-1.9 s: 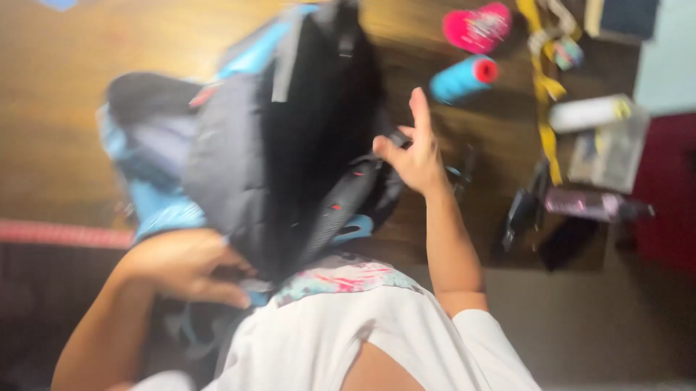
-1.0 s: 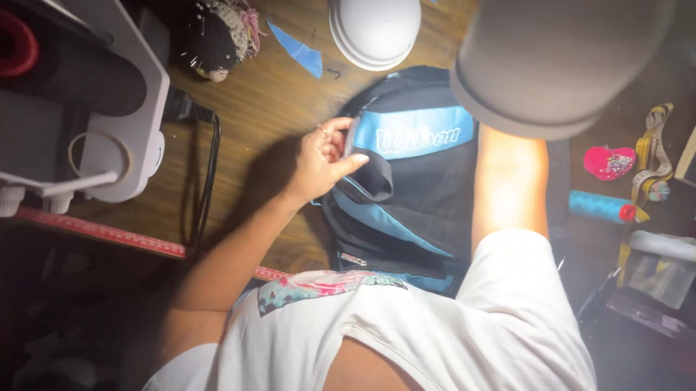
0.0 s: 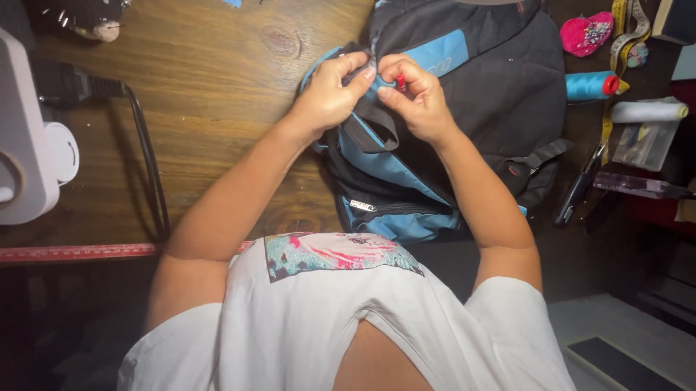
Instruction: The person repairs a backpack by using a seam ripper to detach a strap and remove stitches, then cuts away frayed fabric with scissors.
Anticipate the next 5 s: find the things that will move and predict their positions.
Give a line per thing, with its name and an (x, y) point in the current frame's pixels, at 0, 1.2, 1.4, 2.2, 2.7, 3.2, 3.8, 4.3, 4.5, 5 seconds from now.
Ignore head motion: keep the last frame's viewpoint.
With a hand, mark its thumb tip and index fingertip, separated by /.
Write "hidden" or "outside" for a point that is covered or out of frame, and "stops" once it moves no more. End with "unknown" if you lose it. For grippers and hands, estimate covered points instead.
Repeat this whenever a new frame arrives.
black and blue Wilson backpack: (451, 114) (434, 122) (439, 121) (443, 121) stops
red seam ripper: (400, 83) (382, 105) (376, 104) (364, 111) (363, 102) (365, 103) (364, 97) (366, 102) stops
left hand: (373, 71)/(365, 56) (351, 82)/(341, 87) (373, 91)/(347, 79) (354, 67)/(354, 81) (357, 74)/(360, 81) (363, 63)/(358, 78) (355, 60)/(359, 71) (354, 61)/(358, 74) stops
right hand: (381, 90)/(385, 86) (384, 112)/(384, 109) (374, 111)/(378, 113) (363, 120)/(367, 123) (360, 110)/(365, 112) (360, 111)/(367, 108) (359, 104)/(366, 103) (361, 110)/(367, 111) (362, 106)/(368, 106) (365, 109)/(371, 112)

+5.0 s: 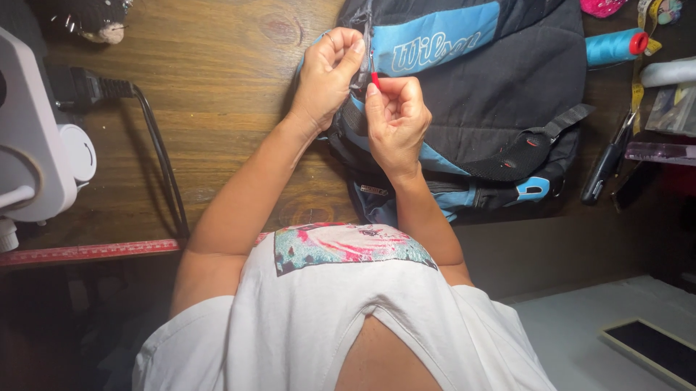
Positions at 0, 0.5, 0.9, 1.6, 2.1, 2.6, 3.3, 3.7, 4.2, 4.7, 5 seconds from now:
red seam ripper: (375, 79) (375, 65) (413, 52) (395, 34) (392, 82) (380, 74) (381, 57) (381, 56) (406, 66) (381, 35) (397, 28)
left hand: (361, 43)/(362, 50) (365, 45)/(365, 56) (364, 34)/(360, 40) (355, 36)/(352, 41) (364, 40)/(362, 48) (367, 45)/(365, 53) (364, 42)/(363, 49) (366, 42)/(360, 48) (367, 34)/(361, 46) stops
right hand: (372, 87)/(378, 90) (372, 72)/(377, 73) (413, 64)/(419, 51) (374, 29)/(390, 29) (389, 88)/(392, 84) (372, 70)/(380, 71) (378, 61)/(382, 63) (379, 60)/(382, 63) (409, 70)/(406, 59) (384, 29)/(389, 36) (384, 24)/(382, 21)

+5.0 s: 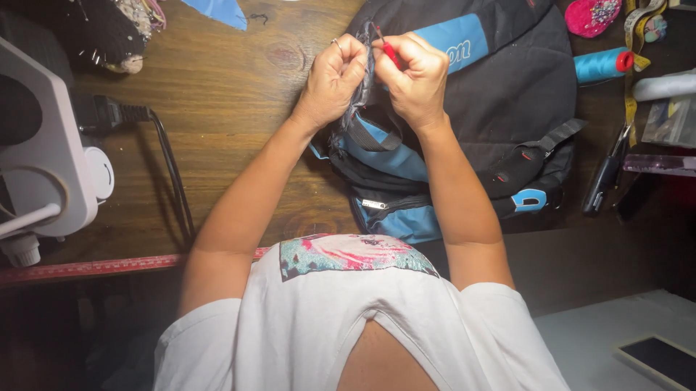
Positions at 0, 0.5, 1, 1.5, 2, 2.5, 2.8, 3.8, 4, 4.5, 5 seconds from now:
black and blue Wilson backpack: (457, 100) (458, 101) (462, 101) (457, 102) (456, 102) (458, 101) (458, 101) (450, 104) (453, 103) (467, 114) (464, 123)
red seam ripper: (390, 52) (395, 47) (410, 64) (379, 80) (380, 81) (393, 76) (388, 69) (385, 125) (404, 114) (454, 85) (425, 163)
left hand: (366, 57)/(360, 69) (365, 55)/(357, 62) (363, 53)/(359, 61) (368, 61)/(364, 68) (368, 65)/(365, 69) (372, 57)/(369, 66) (369, 53)/(366, 61) (359, 102)/(342, 89) (347, 90)/(337, 90) (386, 151)/(369, 141) (383, 159)/(362, 147)
right hand: (379, 49)/(376, 46) (377, 49)/(377, 47) (406, 75)/(405, 47) (379, 84)/(380, 82) (384, 84)/(386, 83) (396, 67)/(398, 63) (393, 71)/(396, 67) (351, 129)/(373, 120) (377, 122)/(385, 105) (426, 99)/(442, 97) (421, 140)/(419, 144)

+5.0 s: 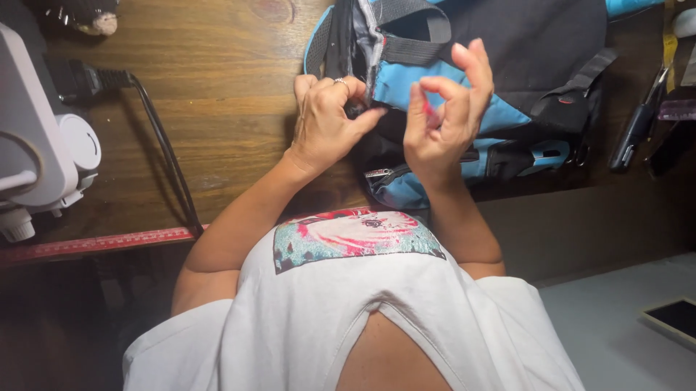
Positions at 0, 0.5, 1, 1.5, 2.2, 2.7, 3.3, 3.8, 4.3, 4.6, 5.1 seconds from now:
black and blue Wilson backpack: (473, 65) (468, 70) (470, 82) (470, 84) (467, 81) (464, 82) stops
red seam ripper: (428, 111) (422, 60) (393, 123) (391, 126) (381, 118) (379, 114) (375, 114) (373, 122) (382, 134) (396, 120) (377, 86)
left hand: (383, 114)/(361, 103) (374, 116)/(362, 101) (372, 120)/(373, 93) (369, 119)/(370, 94) (373, 112)/(360, 114) (369, 110)/(356, 114) (363, 108)/(349, 116) (371, 102)/(351, 110) (349, 97)/(352, 105) (348, 93)/(353, 106) (359, 102)/(355, 100)
right hand: (422, 84)/(421, 89) (393, 56)/(416, 39) (391, 128)/(396, 122) (393, 130)/(396, 130) (383, 124)/(386, 121) (379, 119)/(382, 119) (374, 117)/(378, 118) (376, 127)/(375, 120) (384, 134)/(382, 133) (375, 113)/(384, 98) (364, 81)/(367, 87)

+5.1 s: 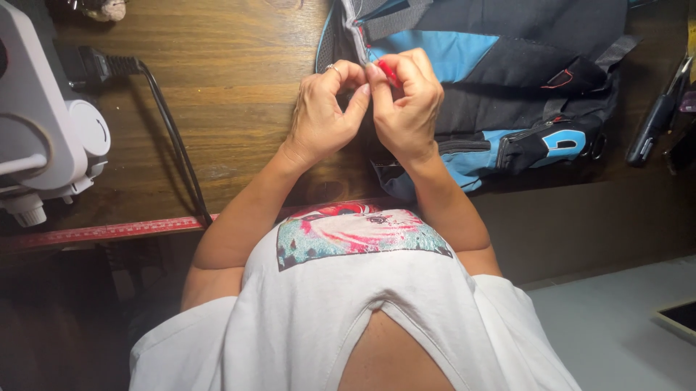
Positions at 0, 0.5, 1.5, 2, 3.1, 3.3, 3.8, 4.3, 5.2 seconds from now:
red seam ripper: (387, 71) (409, 68) (409, 67) (394, 102) (382, 97) (381, 101) (375, 98) (377, 96) (393, 103)
left hand: (368, 88)/(364, 85) (392, 99)/(355, 68) (368, 64)/(364, 73) (369, 66)/(368, 75) (371, 86)/(365, 87) (367, 89)/(361, 90) (362, 89)/(356, 90) (368, 83)/(359, 90) (363, 89)/(351, 92)
right hand: (374, 65)/(377, 71) (386, 69)/(387, 80) (388, 59)/(386, 67) (394, 108)/(396, 108) (388, 100)/(383, 106) (390, 97)/(380, 105) (382, 97)/(376, 106) (385, 99)/(378, 102) (396, 103)/(392, 107)

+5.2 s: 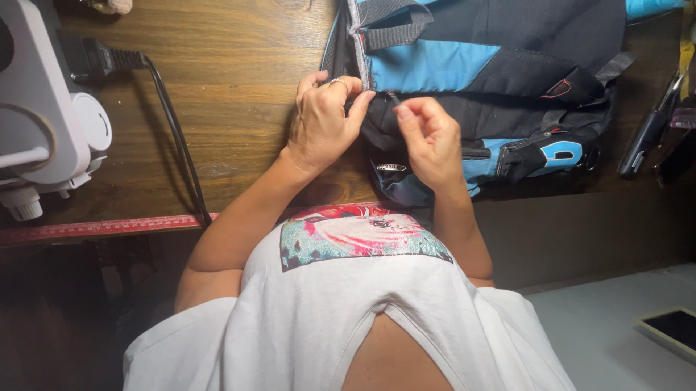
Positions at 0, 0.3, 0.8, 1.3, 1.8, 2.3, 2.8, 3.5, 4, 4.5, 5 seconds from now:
red seam ripper: (399, 109) (385, 79) (392, 70) (381, 120) (382, 110) (382, 99) (382, 93) (397, 66) (403, 71) (385, 102) (381, 91)
right hand: (402, 109)/(398, 113) (369, 77)/(375, 77) (378, 70)/(378, 79) (389, 123)/(381, 120) (385, 118)/(385, 113) (384, 106)/(386, 100) (389, 92)/(383, 95) (377, 62)/(379, 70) (385, 68)/(387, 81) (388, 110)/(390, 113) (382, 95)/(385, 104)

